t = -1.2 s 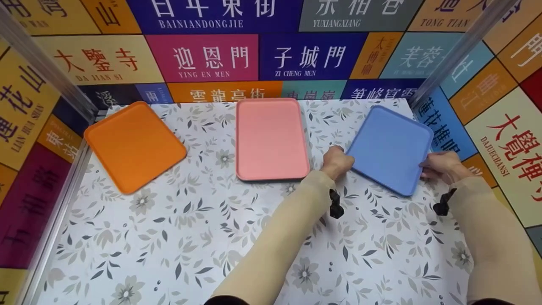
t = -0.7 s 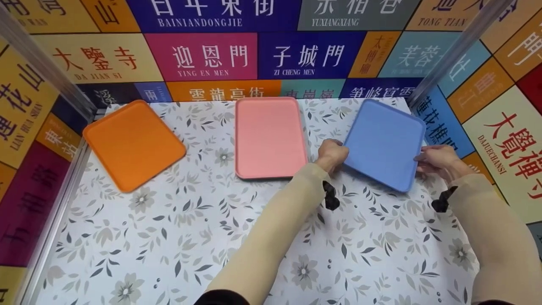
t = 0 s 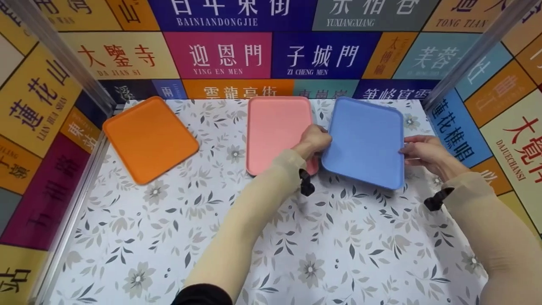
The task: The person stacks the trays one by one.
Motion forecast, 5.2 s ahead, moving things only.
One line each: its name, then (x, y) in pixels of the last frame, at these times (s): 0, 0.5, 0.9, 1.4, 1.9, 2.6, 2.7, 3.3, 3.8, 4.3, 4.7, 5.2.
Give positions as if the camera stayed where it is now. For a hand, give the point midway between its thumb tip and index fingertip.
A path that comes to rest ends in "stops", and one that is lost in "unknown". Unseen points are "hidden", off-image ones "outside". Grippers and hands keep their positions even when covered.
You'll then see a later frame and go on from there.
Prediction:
blue tray: (365, 142) (340, 136) (318, 130) (294, 129) (283, 133) stops
left hand: (331, 133) (308, 131) (287, 132) (265, 133) (254, 136) (251, 137) (250, 137) (243, 133) (212, 129) (156, 136) (125, 147) (127, 154)
right hand: (403, 142) (378, 134) (356, 129) (332, 124) (321, 125) (318, 128) (318, 128) (308, 118) (266, 123) (233, 133) (220, 133) (206, 136)

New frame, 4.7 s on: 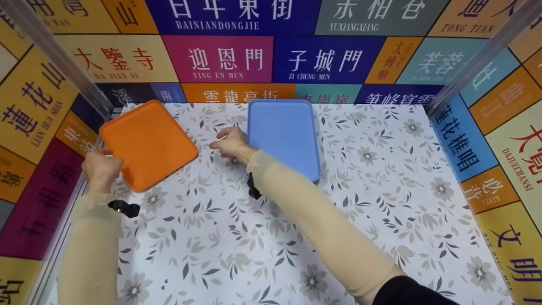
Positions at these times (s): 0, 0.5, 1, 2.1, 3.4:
orange tray: (149, 145) (149, 145) (149, 145) (157, 158) (183, 143)
left hand: (122, 153) (124, 159) (131, 160) (134, 168) (149, 144)
right hand: (220, 139) (205, 141) (199, 147) (202, 150) (227, 144)

